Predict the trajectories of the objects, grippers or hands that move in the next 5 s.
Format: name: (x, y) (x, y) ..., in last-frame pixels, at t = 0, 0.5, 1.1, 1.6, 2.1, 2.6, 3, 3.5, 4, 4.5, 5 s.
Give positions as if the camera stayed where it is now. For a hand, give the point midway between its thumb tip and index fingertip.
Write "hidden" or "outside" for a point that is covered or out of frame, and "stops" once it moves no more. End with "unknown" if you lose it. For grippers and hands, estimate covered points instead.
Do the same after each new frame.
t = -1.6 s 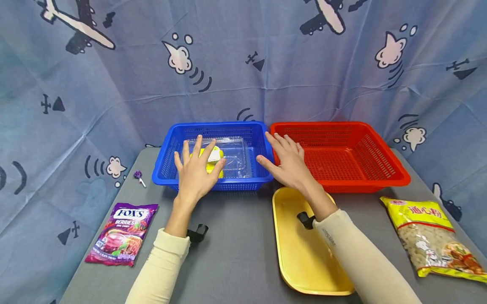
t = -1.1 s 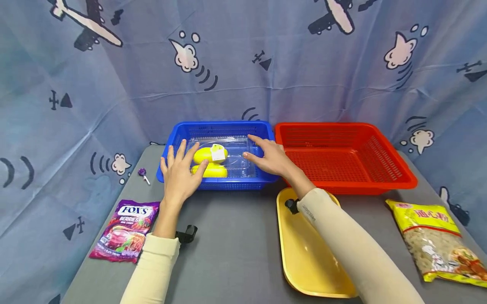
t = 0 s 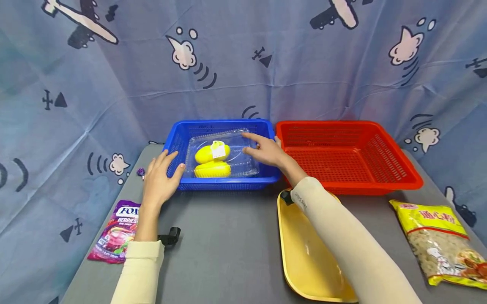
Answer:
clear plastic box with two yellow mangoes: (222, 155) (225, 141) (231, 147) (229, 193) (229, 225) (226, 225) (221, 224) stops
small white and yellow label: (218, 149) (221, 134) hidden hidden (226, 217) (223, 218) stops
right hand: (251, 141) (258, 129) (276, 135) (280, 180) (273, 213) (265, 218) (261, 219) (263, 220) (263, 219) (264, 215) (262, 205)

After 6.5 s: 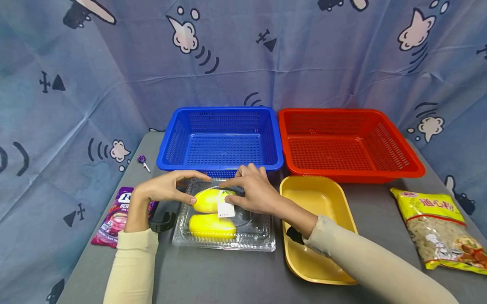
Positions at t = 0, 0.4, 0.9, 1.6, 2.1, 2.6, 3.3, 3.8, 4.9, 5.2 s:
small white and yellow label: (225, 205) (225, 205) (225, 204) (260, 192) (303, 205) (302, 219) (298, 219) stops
right hand: (231, 193) (230, 193) (232, 194) (265, 178) (310, 196) (308, 214) (302, 216) (300, 217) (353, 164) (365, 160)

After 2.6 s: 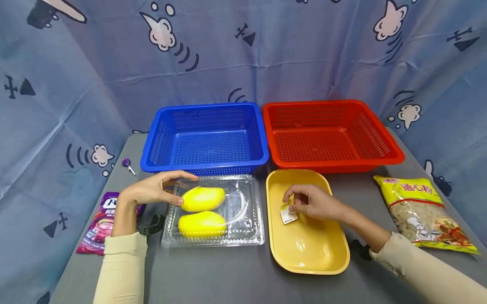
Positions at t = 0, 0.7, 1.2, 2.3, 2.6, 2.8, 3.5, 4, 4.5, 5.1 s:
clear plastic box with two yellow mangoes: (214, 209) (214, 209) (214, 209) (216, 210) (215, 214) (213, 218) (207, 210) (245, 158) (309, 120) (318, 130)
left hand: (200, 191) (200, 190) (199, 190) (198, 188) (198, 190) (197, 192) (184, 186) (208, 142) (276, 106) (299, 116)
right hand: (295, 207) (289, 209) (287, 210) (335, 155) (347, 151) (351, 151) (354, 152) (358, 150) (376, 146) (396, 146)

